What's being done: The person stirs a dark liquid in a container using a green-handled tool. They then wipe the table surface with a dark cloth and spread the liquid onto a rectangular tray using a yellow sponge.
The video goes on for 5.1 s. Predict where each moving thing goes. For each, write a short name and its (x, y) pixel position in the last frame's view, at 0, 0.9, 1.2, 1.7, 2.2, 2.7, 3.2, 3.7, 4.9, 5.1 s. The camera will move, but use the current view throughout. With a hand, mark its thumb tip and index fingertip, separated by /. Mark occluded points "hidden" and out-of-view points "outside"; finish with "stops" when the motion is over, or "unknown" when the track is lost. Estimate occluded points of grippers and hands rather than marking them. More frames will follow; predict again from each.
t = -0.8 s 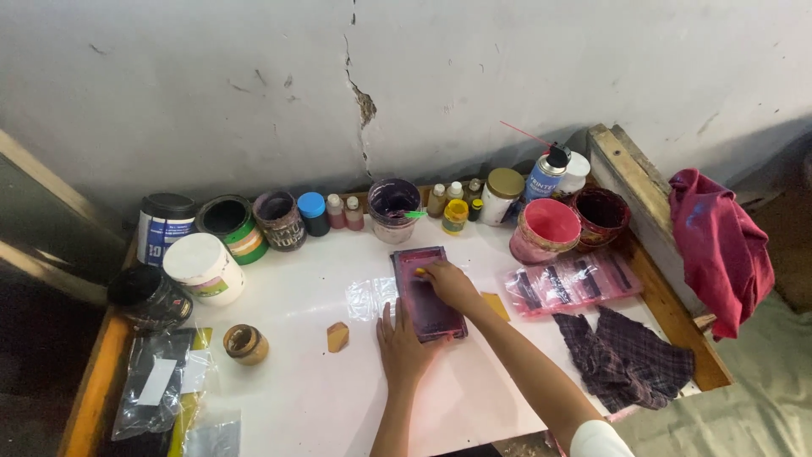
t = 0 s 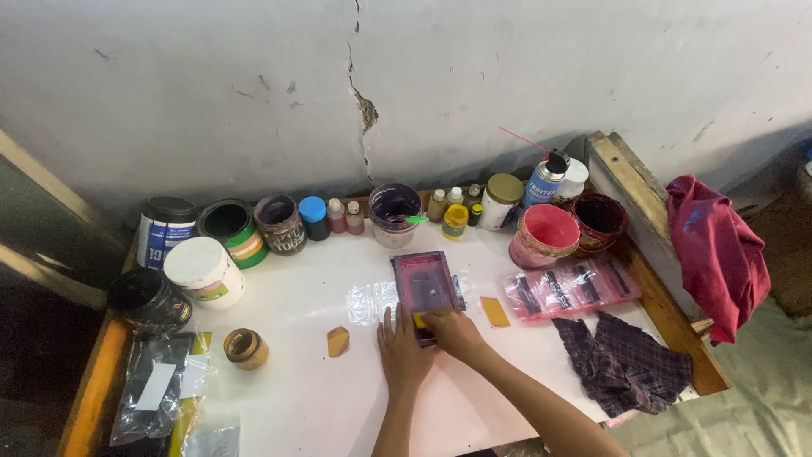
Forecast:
small yellow sponge squeegee: (422, 320) (421, 297) (428, 327) (431, 325) (427, 299) (418, 293) (426, 327) (418, 275) (425, 323) (426, 323)
right hand: (432, 329)/(425, 321) (430, 305)/(420, 296) (446, 332)/(430, 327) (435, 326)/(446, 327) (427, 301)/(442, 306) (427, 300)/(416, 289) (435, 336)/(425, 331) (426, 275)/(411, 271) (434, 327)/(426, 324) (436, 328)/(426, 325)

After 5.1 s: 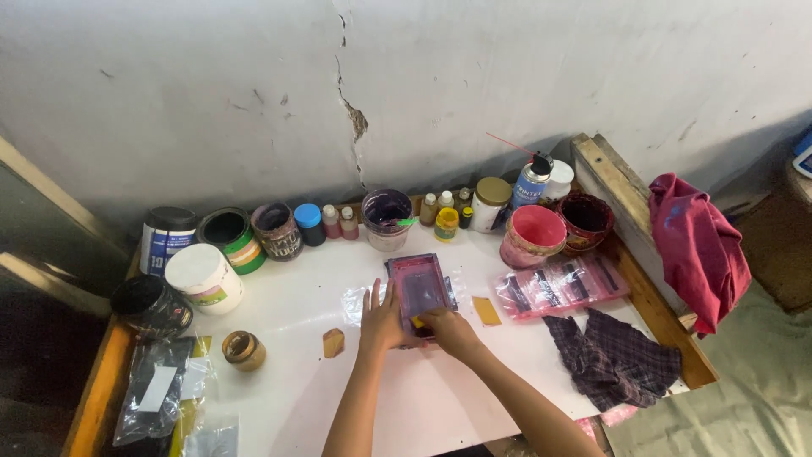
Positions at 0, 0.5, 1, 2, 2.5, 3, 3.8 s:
small yellow sponge squeegee: (419, 321) (418, 292) (408, 280) (415, 275) (420, 302) (420, 307) (416, 280)
left hand: (427, 351)/(398, 286) (420, 347)/(396, 285) (424, 347)/(397, 283) (407, 335)/(397, 282) (419, 344)/(396, 285) (414, 336)/(396, 284) (423, 349)/(393, 282)
right hand: (429, 326)/(419, 323) (428, 292)/(418, 295) (416, 282)/(408, 279) (420, 275)/(414, 275) (428, 305)/(421, 303) (412, 306)/(424, 332) (418, 286)/(421, 293)

